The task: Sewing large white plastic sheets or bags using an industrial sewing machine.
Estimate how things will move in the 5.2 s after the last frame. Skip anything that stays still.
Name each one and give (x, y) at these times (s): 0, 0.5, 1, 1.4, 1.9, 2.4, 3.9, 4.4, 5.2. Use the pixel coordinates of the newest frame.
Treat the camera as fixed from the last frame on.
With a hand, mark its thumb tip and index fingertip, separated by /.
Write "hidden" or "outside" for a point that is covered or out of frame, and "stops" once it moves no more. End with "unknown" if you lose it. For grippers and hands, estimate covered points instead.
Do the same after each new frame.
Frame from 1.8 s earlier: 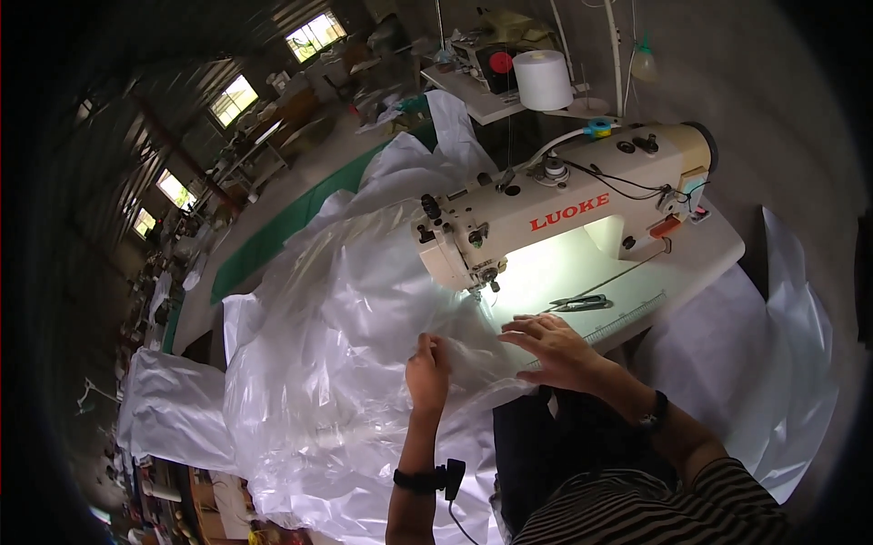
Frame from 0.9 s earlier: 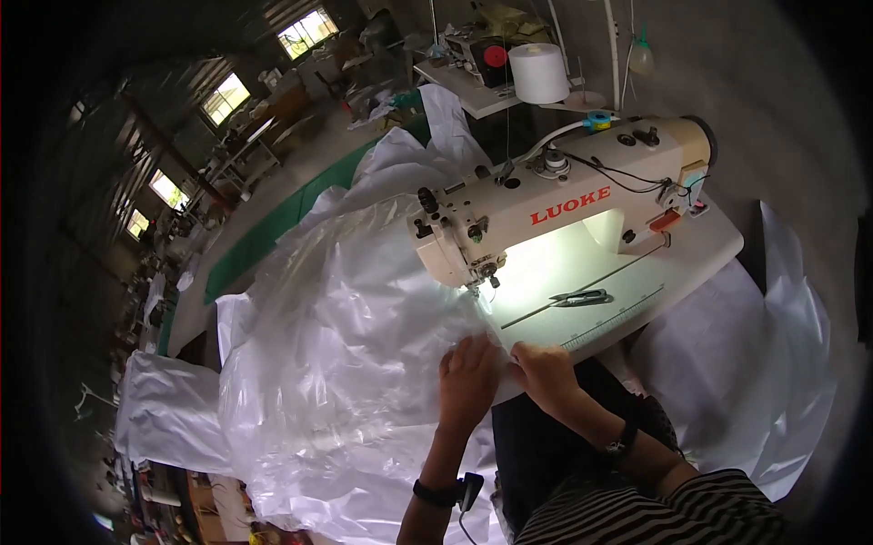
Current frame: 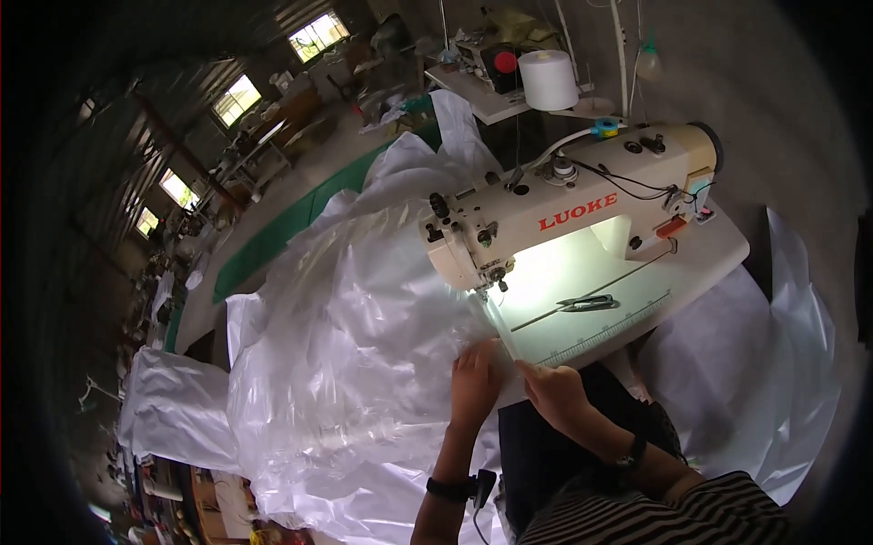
large white and clear plastic bag: (362, 334) (364, 331) (360, 329) (358, 332) (356, 334) (358, 328) stops
left hand: (496, 368)/(497, 344) (505, 387)/(504, 362) (483, 366)/(497, 348) (483, 360)/(490, 342) (494, 348)/(495, 339) (492, 330)/(488, 333) (479, 307)/(471, 306) (477, 308)/(470, 307) (480, 304)/(470, 300)
right hand: (528, 382)/(525, 370) (525, 390)/(520, 370) (511, 368)/(514, 353) (511, 341)/(506, 335) (515, 345)/(509, 337) (504, 327)/(510, 324) (505, 315)/(505, 312) (501, 313)/(506, 313) (507, 308)/(507, 309)

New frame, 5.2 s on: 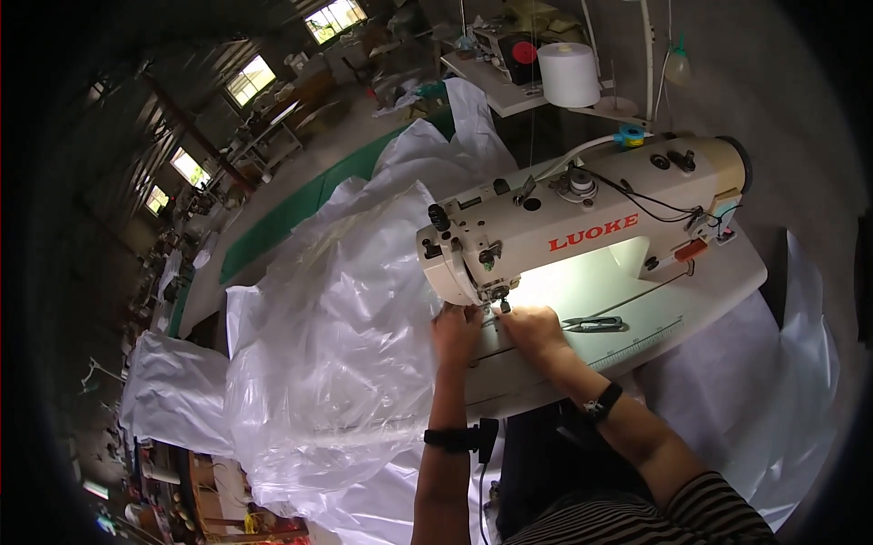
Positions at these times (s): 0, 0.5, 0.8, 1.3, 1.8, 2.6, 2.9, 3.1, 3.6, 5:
large white and clear plastic bag: (352, 327) (333, 345) (335, 342) (313, 364) (309, 433) (379, 422) (389, 420) (390, 422) (388, 430) (406, 438)
left hand: (479, 314)/(469, 308) (412, 342)/(407, 324) (304, 425)/(277, 413) (248, 452)/(238, 452) outside (374, 436)/(359, 423) (372, 427)/(348, 410) (341, 413)/(319, 397) (379, 432)/(353, 422) (348, 516)/(349, 527)
right hand: (506, 321)/(506, 321) (510, 336)/(509, 331) (464, 443)/(454, 442) (467, 401)/(455, 378) (459, 455)/(442, 446) (483, 512)/(468, 505) (503, 502)/(492, 497) (561, 498)/(548, 495) (522, 501)/(517, 496) (555, 519)/(549, 505)

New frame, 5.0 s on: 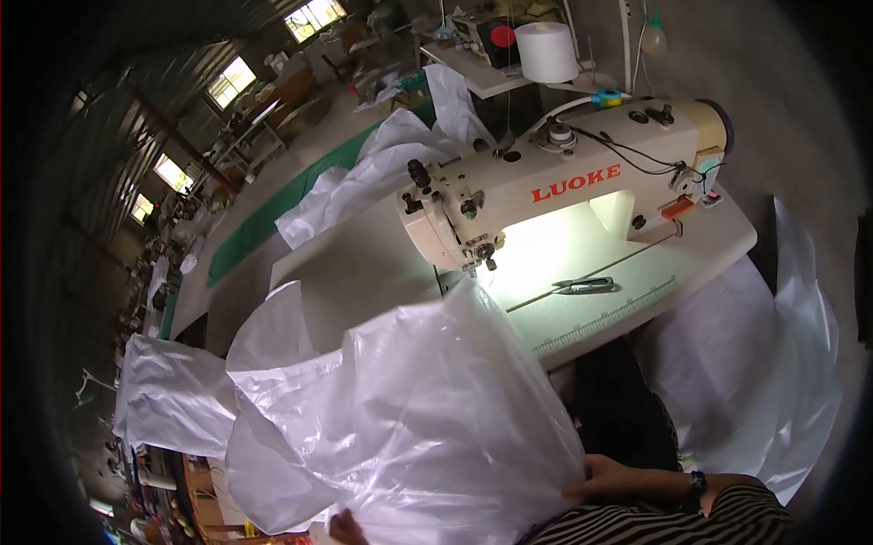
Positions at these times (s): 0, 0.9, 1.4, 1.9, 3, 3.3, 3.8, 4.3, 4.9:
large white and clear plastic bag: (398, 420) (407, 413) (397, 416) (403, 411) (364, 392) (370, 379) (368, 396) (383, 393) (405, 412)
left hand: (344, 508)/(346, 520) (519, 481)/(514, 462) (443, 457)/(411, 440) (433, 417)/(400, 394) (382, 329)/(366, 316) (398, 441)/(359, 424) (392, 482)/(355, 493) (361, 448)/(330, 462) (423, 507)/(413, 502)
right hand: (561, 495)/(553, 482) (557, 454)/(547, 450) (541, 461)/(543, 440) (561, 453)/(551, 420) (489, 335)/(487, 304) (501, 430)/(491, 418) (481, 522)/(494, 513) (551, 505)/(537, 504) (584, 454)/(578, 434)

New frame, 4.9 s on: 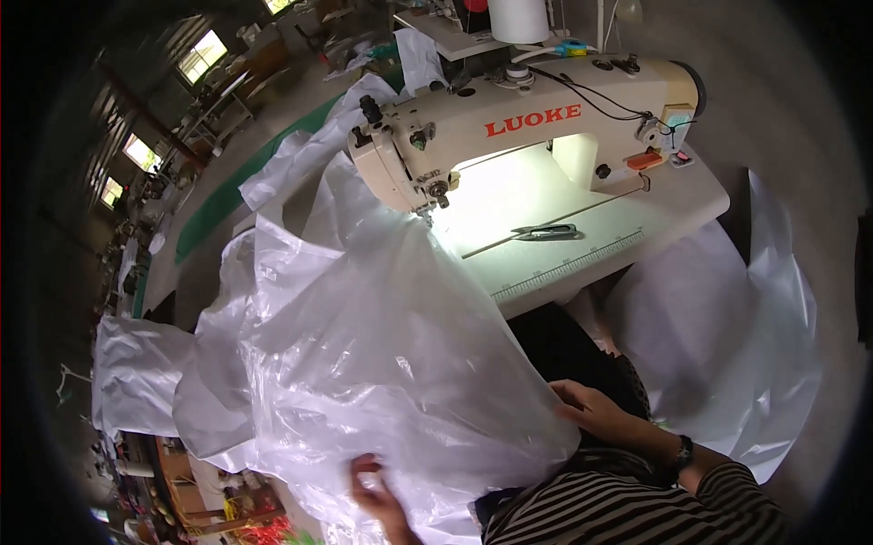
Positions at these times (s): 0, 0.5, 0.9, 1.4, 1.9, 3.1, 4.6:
large white and clear plastic bag: (366, 361) (370, 359) (361, 353) (351, 351) (322, 333) (321, 322) (300, 318)
left hand: (386, 466)/(376, 461) (564, 444)/(563, 440) (405, 434)/(396, 433) (357, 456)/(354, 454) (322, 407)/(316, 402) (469, 337)/(457, 329) (388, 280)/(391, 256)
right hand: (554, 411)/(547, 391) (563, 420)/(552, 408) (561, 428)/(553, 391) (526, 430)/(509, 389) (478, 330)/(471, 297) (490, 337)/(491, 325) (480, 262)/(475, 234)

